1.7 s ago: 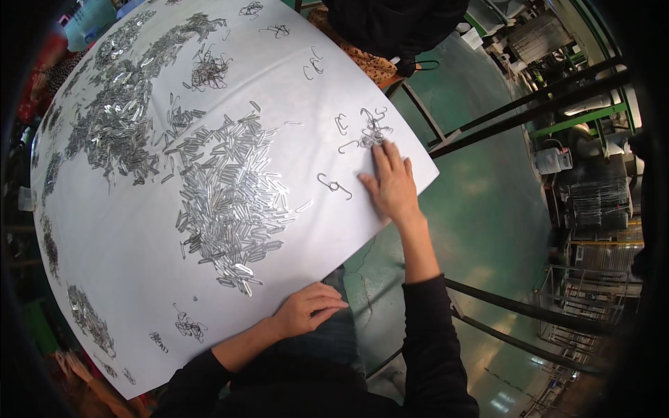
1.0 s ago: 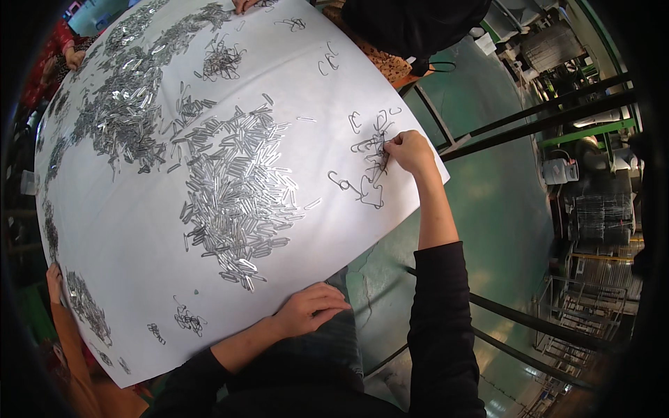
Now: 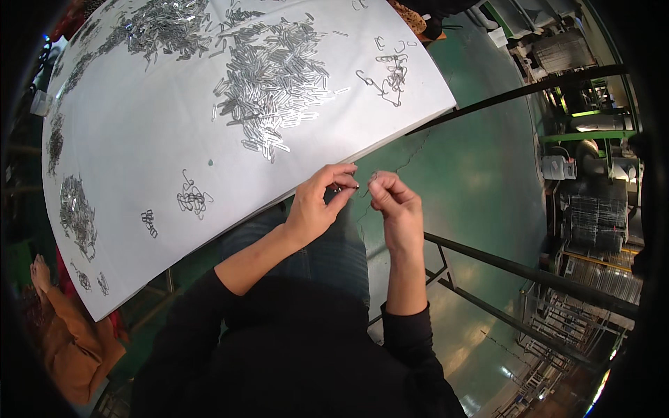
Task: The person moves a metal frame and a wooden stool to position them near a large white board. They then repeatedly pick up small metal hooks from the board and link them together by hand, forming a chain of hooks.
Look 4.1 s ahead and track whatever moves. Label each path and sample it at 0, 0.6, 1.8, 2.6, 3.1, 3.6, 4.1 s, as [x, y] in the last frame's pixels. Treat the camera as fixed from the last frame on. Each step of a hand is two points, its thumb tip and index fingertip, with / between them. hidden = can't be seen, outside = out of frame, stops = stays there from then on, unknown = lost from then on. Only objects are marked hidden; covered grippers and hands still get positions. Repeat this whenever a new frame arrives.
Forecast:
metal chain of hooks and links: [341, 189] [354, 191] [369, 182] [367, 180] [353, 184] [364, 184] [371, 190]
small wire hook: hidden hidden hidden [381, 97] [387, 121] [390, 175] [392, 189]
flat oval metal link: hidden hidden [382, 168] [375, 179] [370, 181] hidden hidden
left hand: [350, 192]/[353, 169] [359, 193]/[360, 170] [376, 171]/[376, 166] [366, 183]/[371, 175] [363, 186]/[368, 178] [370, 189]/[379, 175] [319, 102]/[320, 96]
right hand: [376, 181]/[373, 180] [381, 190]/[383, 190] [373, 184]/[378, 182] [384, 99]/[388, 98] [392, 122]/[385, 125] [395, 175]/[394, 174] [391, 191]/[393, 190]

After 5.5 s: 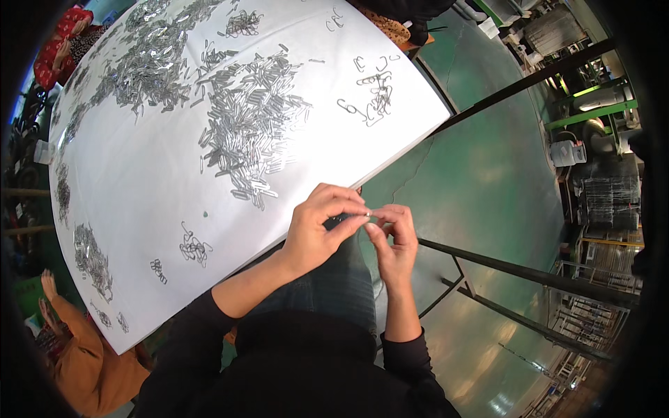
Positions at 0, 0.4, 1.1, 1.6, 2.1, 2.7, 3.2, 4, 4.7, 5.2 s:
metal chain of hooks and links: [350, 217] [359, 223] hidden hidden [359, 231] [358, 233] [360, 233] [342, 230] [340, 217] [342, 225]
tangled bunch of metal hooks: [376, 97] [376, 100] [362, 115] stops
small wire hook: hidden hidden [387, 82] [389, 106] [380, 222] [384, 231] [375, 232] [357, 229] hidden hidden
flat oval metal link: hidden hidden hidden hidden hidden hidden [304, 141] [334, 166] [361, 213] hidden
left hand: [361, 220]/[363, 212] [359, 228]/[361, 221] [353, 235]/[358, 226] [356, 230]/[359, 222] [363, 234]/[368, 228] [358, 228]/[365, 212] [299, 144]/[300, 140] [329, 172]/[332, 167] [354, 221]/[358, 210] [350, 228]/[353, 219]
right hand: [371, 218]/[375, 213] [381, 113]/[386, 97] [398, 84]/[392, 80] [391, 110]/[393, 109] [385, 221]/[385, 219] [383, 235]/[385, 237] [368, 236]/[374, 236] [352, 231]/[359, 230] [369, 210]/[374, 207] [367, 112]/[374, 115]

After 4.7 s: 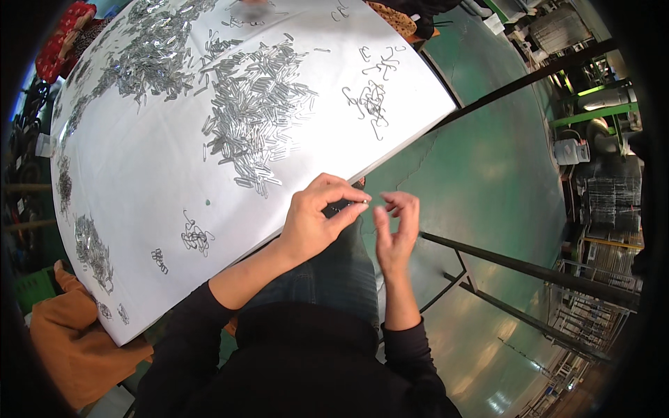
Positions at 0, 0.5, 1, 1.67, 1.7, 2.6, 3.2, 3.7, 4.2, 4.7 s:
metal chain of hooks and links: [345, 206] [346, 214] [342, 214] [343, 223] [343, 224] [341, 217] [345, 222] [339, 215] [348, 206] [350, 203]
small wire hook: hidden [371, 102] [383, 111] [370, 219] [370, 219] [370, 217] [363, 216] [355, 208] [357, 206] hidden
flat oval metal link: hidden hidden hidden hidden hidden [299, 149] [303, 144] [341, 175] [359, 197] hidden
left hand: [359, 209]/[364, 199] [355, 217]/[358, 208] [351, 217]/[354, 208] [353, 226]/[352, 203] [354, 226]/[352, 203] [301, 153]/[297, 145] [303, 148]/[300, 145] [335, 179]/[338, 177] [351, 205]/[353, 196] [353, 207]/[353, 201]
right hand: [375, 199]/[379, 197] [372, 102]/[379, 106] [384, 101]/[384, 106] [379, 216]/[377, 217] [378, 215]/[377, 216] [369, 218]/[372, 217] [360, 220]/[364, 218] [353, 211]/[357, 208] [350, 212]/[357, 210] [392, 122]/[391, 117]

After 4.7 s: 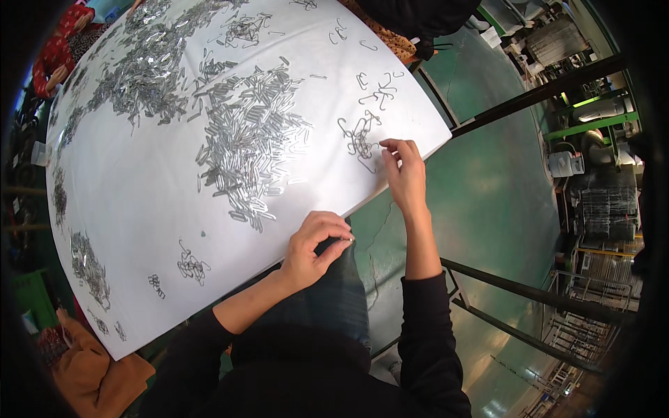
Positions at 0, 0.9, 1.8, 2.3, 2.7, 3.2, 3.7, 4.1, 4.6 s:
metal chain of hooks and links: [343, 239] [342, 242] [342, 252] [344, 253] [337, 243] [340, 235] [342, 241] [333, 244] [323, 246]
small wire hook: hidden [389, 133] [365, 247] [363, 251] [356, 239] [361, 231] hidden hidden hidden
small wire hook: hidden hidden hidden hidden hidden hidden [373, 115] [363, 116] [355, 235]
flat oval metal link: hidden hidden hidden [302, 173] [354, 206] [363, 230] hidden hidden hidden
left hand: [346, 242]/[347, 238] [345, 246]/[347, 240] [351, 253]/[351, 242] [295, 182]/[301, 172] [346, 212]/[348, 203] [353, 234]/[357, 227] [348, 243]/[354, 236] [342, 246]/[345, 238] [337, 244]/[341, 235]
right hand: [387, 153]/[386, 148] [392, 135]/[396, 133] [367, 247]/[369, 247] [362, 254]/[365, 251] [355, 242]/[361, 239] [353, 238]/[359, 235] [376, 116]/[381, 116] [364, 119]/[367, 116] [364, 229]/[362, 227]

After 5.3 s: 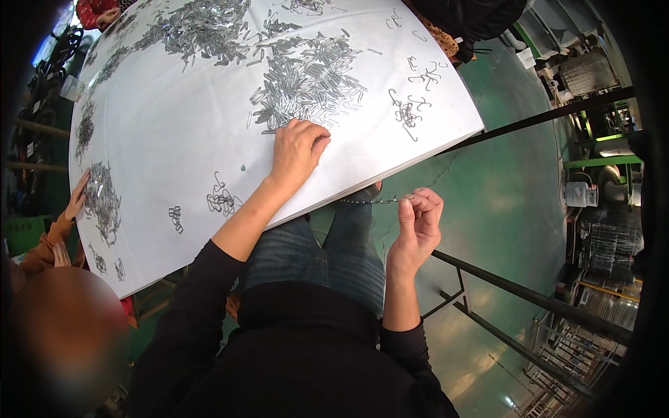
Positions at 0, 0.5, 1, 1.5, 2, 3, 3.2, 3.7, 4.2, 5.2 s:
metal chain of hooks and links: [370, 202] [368, 204] [374, 196] [372, 189] [381, 204] [378, 218] [375, 219] [372, 217] [364, 209] [356, 203]
small wire hook: [406, 198] [391, 202] [385, 193] [390, 194] hidden hidden hidden hidden hidden hidden
small wire hook: hidden hidden hidden hidden hidden hidden hidden [407, 72] [395, 126] [380, 204]
flat oval metal link: [328, 137] [335, 137] [391, 180] [392, 187] hidden hidden hidden hidden hidden hidden
left hand: [328, 141]/[327, 136] [334, 143]/[332, 140] [383, 181]/[385, 175] [385, 192]/[389, 183] [386, 207]/[391, 199] [380, 221]/[386, 214] [377, 224]/[382, 216] [375, 222]/[379, 215] [370, 213]/[373, 206] [367, 206]/[371, 192]
right hand: [402, 202]/[407, 199] [389, 204]/[393, 202] [378, 197]/[385, 196] [388, 196]/[396, 191] [430, 92]/[427, 85] [430, 77]/[434, 75] [429, 84]/[433, 81] [406, 73]/[412, 74] [397, 125]/[396, 128] [387, 204]/[387, 203]

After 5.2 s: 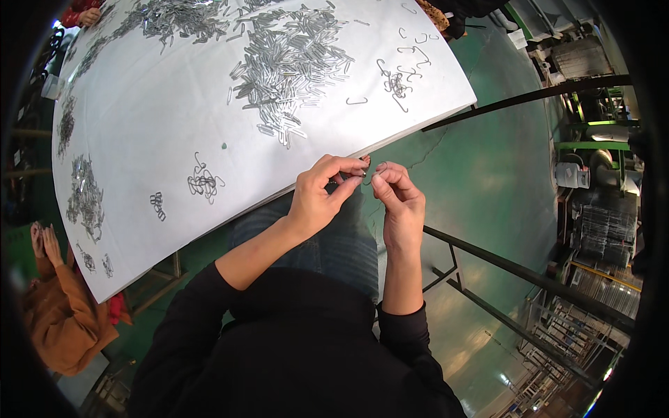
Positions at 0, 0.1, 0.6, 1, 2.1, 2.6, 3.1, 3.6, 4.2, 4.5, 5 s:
metal chain of hooks and links: [345, 178] [347, 179] [360, 182] [355, 179] [360, 167] [358, 173] [351, 169] [354, 174] [356, 172] [356, 176] [361, 187]
small wire hook: [371, 178] [373, 178] [392, 183] [373, 176] hidden hidden hidden hidden hidden hidden hidden
small wire hook: hidden hidden hidden hidden hidden hidden hidden [408, 87] [407, 106] [399, 151] [388, 181]
flat oval metal link: hidden hidden [306, 133] [340, 130] [372, 167] hidden hidden hidden hidden hidden hidden
left hand: [357, 180]/[361, 165] [358, 181]/[363, 161] [300, 138]/[303, 131] [334, 134]/[335, 128] [364, 173]/[369, 162] [357, 175]/[363, 166] [353, 173]/[357, 164] [357, 178]/[361, 169] [361, 177]/[364, 170] [364, 180]/[367, 171] [371, 187]/[372, 167]
right hand: [378, 178]/[378, 177] [377, 179]/[378, 179] [389, 188]/[392, 186] [368, 182]/[375, 181] [412, 107]/[402, 92] [511, 198]/[542, 199] [513, 128]/[549, 151] [411, 88]/[416, 91] [409, 104]/[409, 106] [401, 151]/[398, 154] [387, 182]/[391, 183]

